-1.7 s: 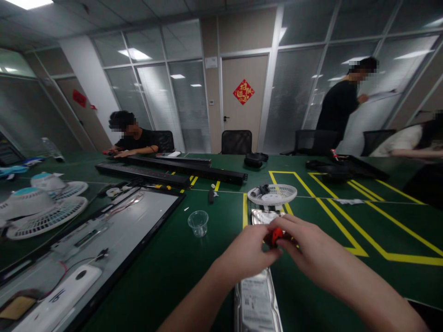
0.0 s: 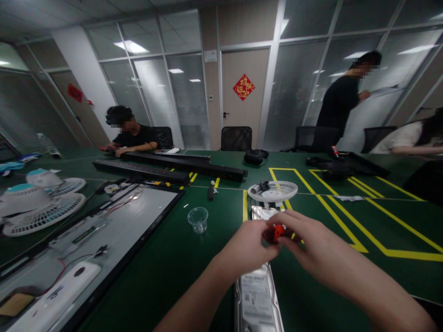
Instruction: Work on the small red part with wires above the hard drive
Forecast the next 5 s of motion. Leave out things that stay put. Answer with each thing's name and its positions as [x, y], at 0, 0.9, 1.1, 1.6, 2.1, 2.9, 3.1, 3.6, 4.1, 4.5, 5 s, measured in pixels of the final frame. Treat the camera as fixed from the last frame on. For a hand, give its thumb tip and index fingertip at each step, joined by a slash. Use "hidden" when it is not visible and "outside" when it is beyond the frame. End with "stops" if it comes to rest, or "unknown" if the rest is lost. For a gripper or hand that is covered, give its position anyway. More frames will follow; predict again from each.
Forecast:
right hand: [281, 234]/[269, 232] [284, 235]/[271, 233] [276, 233]/[282, 237] [276, 235]/[283, 238] [276, 237]/[280, 235] [280, 234]/[279, 238] [280, 235]/[275, 232] [284, 238]/[271, 235] [286, 236]/[272, 236] [283, 236]/[273, 232] [287, 238]/[273, 237]

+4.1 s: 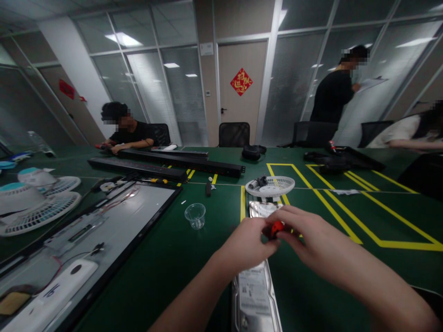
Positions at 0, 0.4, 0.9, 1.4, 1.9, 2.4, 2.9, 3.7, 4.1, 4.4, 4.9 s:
left hand: [279, 243]/[281, 239] [282, 243]/[284, 238] [283, 244]/[283, 238] [279, 242]/[281, 237] [280, 242]/[281, 235] [281, 241]/[281, 231] [283, 243]/[282, 231] [283, 243]/[282, 237] [287, 245]/[283, 232] [282, 240]/[284, 232] [282, 239]/[282, 229]
right hand: [283, 229]/[269, 230] [279, 229]/[269, 226] [283, 231]/[269, 231] [281, 230]/[267, 229] [281, 229]/[269, 231] [283, 229]/[271, 230] [283, 228]/[271, 230] [273, 230]/[276, 229] [277, 225]/[278, 231] [286, 228]/[271, 229] [285, 229]/[269, 228]

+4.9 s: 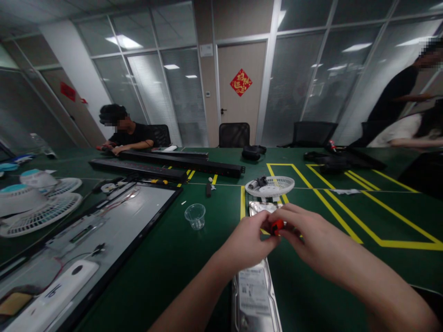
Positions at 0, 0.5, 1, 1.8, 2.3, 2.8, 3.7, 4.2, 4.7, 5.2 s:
left hand: [281, 238]/[281, 229] [282, 239]/[281, 228] [283, 239]/[282, 228] [284, 243]/[281, 230] [285, 244]/[281, 234] [283, 242]/[280, 232] [287, 247]/[282, 232] [287, 246]/[283, 230] [288, 245]/[282, 228] [285, 243]/[282, 224]
right hand: [284, 229]/[268, 227] [284, 228]/[271, 229] [284, 227]/[269, 228] [275, 229]/[278, 231] [275, 230]/[279, 231] [274, 227]/[280, 230] [275, 225]/[278, 230] [277, 224]/[274, 228] [281, 222]/[277, 228] [280, 225]/[273, 229]

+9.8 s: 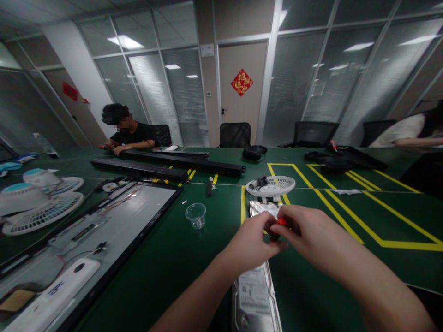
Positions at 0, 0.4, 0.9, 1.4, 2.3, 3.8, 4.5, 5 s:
right hand: [276, 224]/[279, 229] [282, 225]/[272, 230] [285, 228]/[274, 231] [284, 229]/[273, 230] [281, 231]/[268, 227] [281, 226]/[270, 227] [275, 224]/[279, 229] [278, 224]/[280, 228]

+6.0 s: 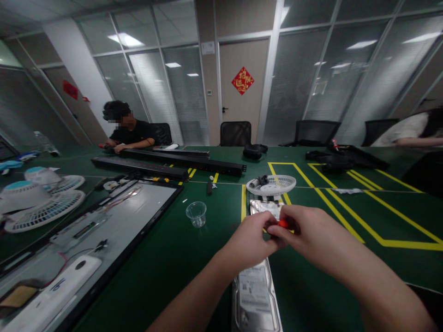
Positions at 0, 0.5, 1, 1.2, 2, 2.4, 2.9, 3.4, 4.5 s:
right hand: [273, 226]/[282, 230] [275, 226]/[282, 230] [275, 227]/[282, 231] [283, 230]/[270, 227] [277, 228]/[278, 228] [274, 226]/[284, 231] [275, 227]/[285, 231] [274, 227]/[285, 230] [275, 230]/[277, 228]

